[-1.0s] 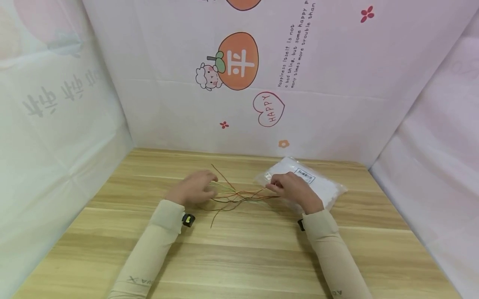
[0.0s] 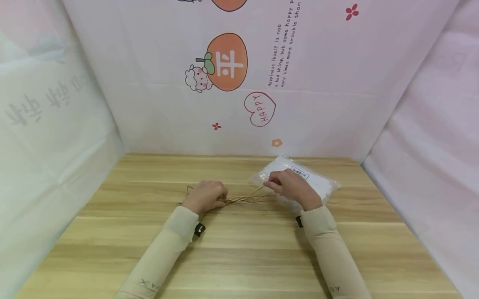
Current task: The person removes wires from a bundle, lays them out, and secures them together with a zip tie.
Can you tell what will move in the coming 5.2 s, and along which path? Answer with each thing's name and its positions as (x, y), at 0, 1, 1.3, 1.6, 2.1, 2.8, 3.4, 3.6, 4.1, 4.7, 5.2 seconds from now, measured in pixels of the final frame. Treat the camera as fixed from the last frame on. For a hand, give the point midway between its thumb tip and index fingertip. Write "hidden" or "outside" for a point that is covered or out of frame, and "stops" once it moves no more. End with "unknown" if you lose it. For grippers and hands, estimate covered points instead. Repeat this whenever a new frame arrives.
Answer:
white zip tie: hidden hidden hidden hidden hidden (281, 164) (265, 169) (261, 177) (255, 207) (252, 224) (245, 218)
right hand: (273, 187) (298, 191) (296, 192) (294, 193) (291, 187) (288, 171) (275, 175) (272, 184) (267, 211) (264, 223) (256, 218)

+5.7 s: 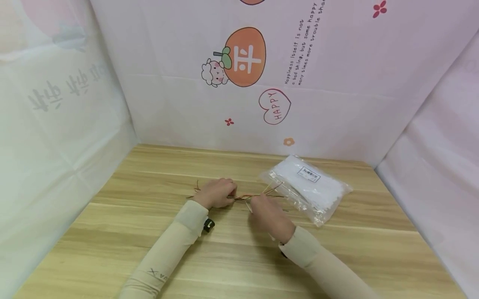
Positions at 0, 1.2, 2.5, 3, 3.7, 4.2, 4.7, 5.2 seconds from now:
white zip tie: (251, 212) (247, 213) (243, 195) (245, 193) (245, 193) (244, 193) (247, 194) (248, 194)
left hand: (238, 199) (242, 188) (247, 184) (249, 183) (250, 183) (251, 183) stops
right hand: (261, 214) (252, 207) (251, 190) (252, 181) stops

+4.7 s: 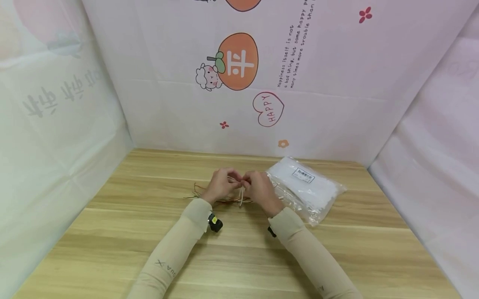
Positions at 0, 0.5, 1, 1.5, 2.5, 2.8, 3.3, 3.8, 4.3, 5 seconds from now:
bundle of thin colored wires: (234, 200) (234, 200) (234, 200) (234, 200) (238, 202) (242, 198) (241, 195) (243, 191) (242, 189) (237, 189)
white zip tie: (242, 195) (243, 195) (242, 195) (242, 194) (243, 193) (243, 182) (243, 177) (243, 174) (236, 164) (237, 163)
left hand: (247, 182) (249, 182) (247, 184) (249, 189) (248, 194) (248, 194) (245, 195) (247, 193) (245, 194) (242, 191)
right hand: (246, 183) (246, 183) (248, 185) (250, 181) (251, 175) (252, 165) (254, 158) (250, 154) (249, 168) (247, 191)

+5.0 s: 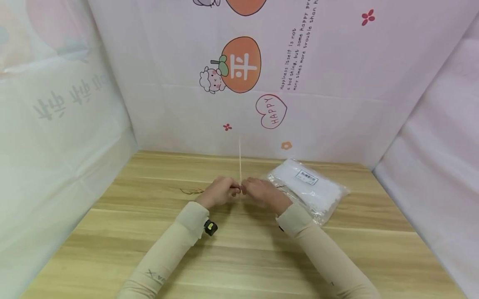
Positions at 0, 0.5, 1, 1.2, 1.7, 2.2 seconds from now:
left hand: (245, 193) (239, 195) (228, 195) (226, 194) (216, 194) unknown
right hand: (250, 192) (250, 191) (256, 192) (261, 191) (271, 191) unknown

